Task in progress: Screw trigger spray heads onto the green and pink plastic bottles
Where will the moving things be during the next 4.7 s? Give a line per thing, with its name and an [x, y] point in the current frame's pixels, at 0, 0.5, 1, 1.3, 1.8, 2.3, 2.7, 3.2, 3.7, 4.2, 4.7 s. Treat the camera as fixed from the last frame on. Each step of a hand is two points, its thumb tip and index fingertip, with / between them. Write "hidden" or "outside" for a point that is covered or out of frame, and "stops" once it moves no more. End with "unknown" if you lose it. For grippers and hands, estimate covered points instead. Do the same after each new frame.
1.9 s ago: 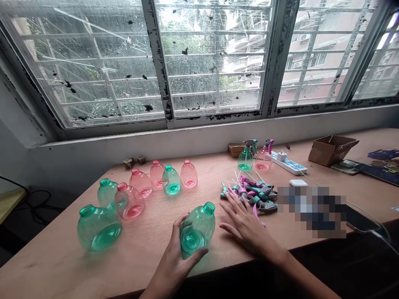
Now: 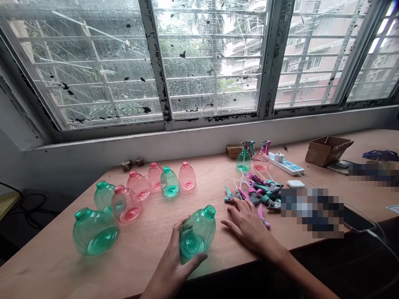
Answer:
green plastic bottle: [198, 234] [201, 235] [184, 222] [198, 230] [199, 230] [187, 224] [200, 237] [202, 238] [208, 245] stops
teal and grey trigger spray head: [234, 199] [227, 210] [235, 207] [254, 214] [257, 204] [276, 209] [255, 220] [241, 222] [252, 224] [250, 228] [253, 228]
left hand: [202, 250]/[189, 220] [203, 253]/[193, 217] [186, 231]/[172, 217] [198, 244]/[184, 217] [196, 240]/[183, 216] [180, 226]/[175, 212] [188, 236]/[184, 216] [191, 239]/[186, 218] [208, 269]/[193, 221] [212, 278]/[192, 218] [208, 270]/[188, 215]
right hand: [223, 221]/[227, 213] [222, 230]/[217, 212] [235, 209]/[230, 208] [259, 200]/[249, 201] [251, 206]/[255, 197] [283, 202]/[273, 195] [254, 215]/[248, 203] [237, 226]/[233, 219] [238, 242]/[234, 231] [235, 246]/[234, 234] [235, 242]/[234, 231]

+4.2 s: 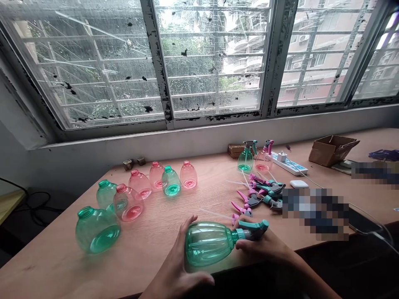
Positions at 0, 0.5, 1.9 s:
teal and grey trigger spray head: [254, 231] [255, 231] [252, 218]
left hand: [213, 278]/[193, 217] [209, 270]/[190, 215] [206, 255]/[200, 222]
right hand: [236, 246]/[236, 234] [236, 242]/[235, 232] [238, 228]/[239, 231]

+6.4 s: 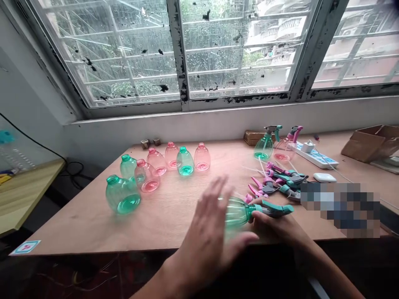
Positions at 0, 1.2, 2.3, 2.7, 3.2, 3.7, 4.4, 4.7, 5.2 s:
green plastic bottle: [232, 214] [225, 215] [225, 217] [224, 219] [224, 221] [225, 218] [225, 221] stops
left hand: [255, 242]/[239, 189] [223, 240]/[206, 195] [220, 243]/[202, 191] [218, 228]/[200, 191] [218, 230]/[203, 192] [224, 245]/[205, 192] [224, 251]/[207, 195] [222, 242]/[207, 194] [217, 233]/[205, 192]
right hand: [253, 212]/[251, 211] [252, 215]/[250, 210] [252, 216]/[249, 212] [253, 221]/[249, 212] [252, 224]/[249, 214] [254, 218]/[249, 210] [253, 220]/[248, 212] [252, 222]/[249, 213] [253, 224]/[248, 214]

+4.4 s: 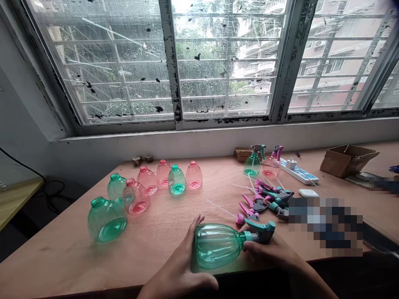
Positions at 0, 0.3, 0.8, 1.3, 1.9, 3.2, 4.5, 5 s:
left hand: [217, 282]/[199, 216] [214, 272]/[199, 216] [209, 260]/[197, 213] [202, 250]/[196, 214] [205, 262]/[197, 214] [211, 258]/[200, 217] [214, 271]/[198, 216] [213, 271]/[199, 216]

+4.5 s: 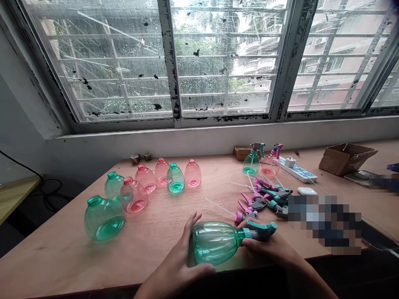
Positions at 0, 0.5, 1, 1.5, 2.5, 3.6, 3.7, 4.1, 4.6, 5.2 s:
left hand: [212, 269]/[196, 214] [211, 270]/[197, 214] [209, 263]/[196, 214] [211, 273]/[196, 214] [212, 273]/[196, 214] [211, 272]/[197, 214] [208, 273]/[197, 215] [202, 249]/[196, 214] [213, 276]/[197, 214] [209, 272]/[196, 213]

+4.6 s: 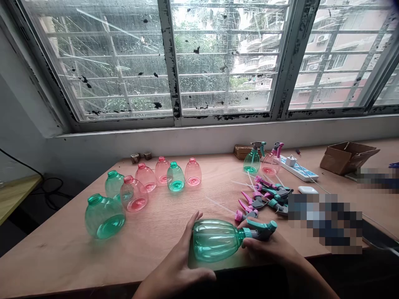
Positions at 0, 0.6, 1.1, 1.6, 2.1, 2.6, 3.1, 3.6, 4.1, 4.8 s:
left hand: [213, 274]/[197, 213] [209, 271]/[196, 212] [210, 268]/[197, 213] [210, 259]/[197, 212] [213, 268]/[197, 213] [210, 267]/[197, 212] [208, 262]/[195, 211] [208, 261]/[196, 213] [208, 258]/[195, 212] [207, 252]/[198, 215]
right hand: [244, 242]/[240, 233] [244, 239]/[240, 231] [244, 241]/[239, 231] [244, 243]/[239, 233] [244, 241]/[240, 231] [244, 240]/[240, 230] [245, 236]/[240, 227] [246, 232]/[242, 229] stops

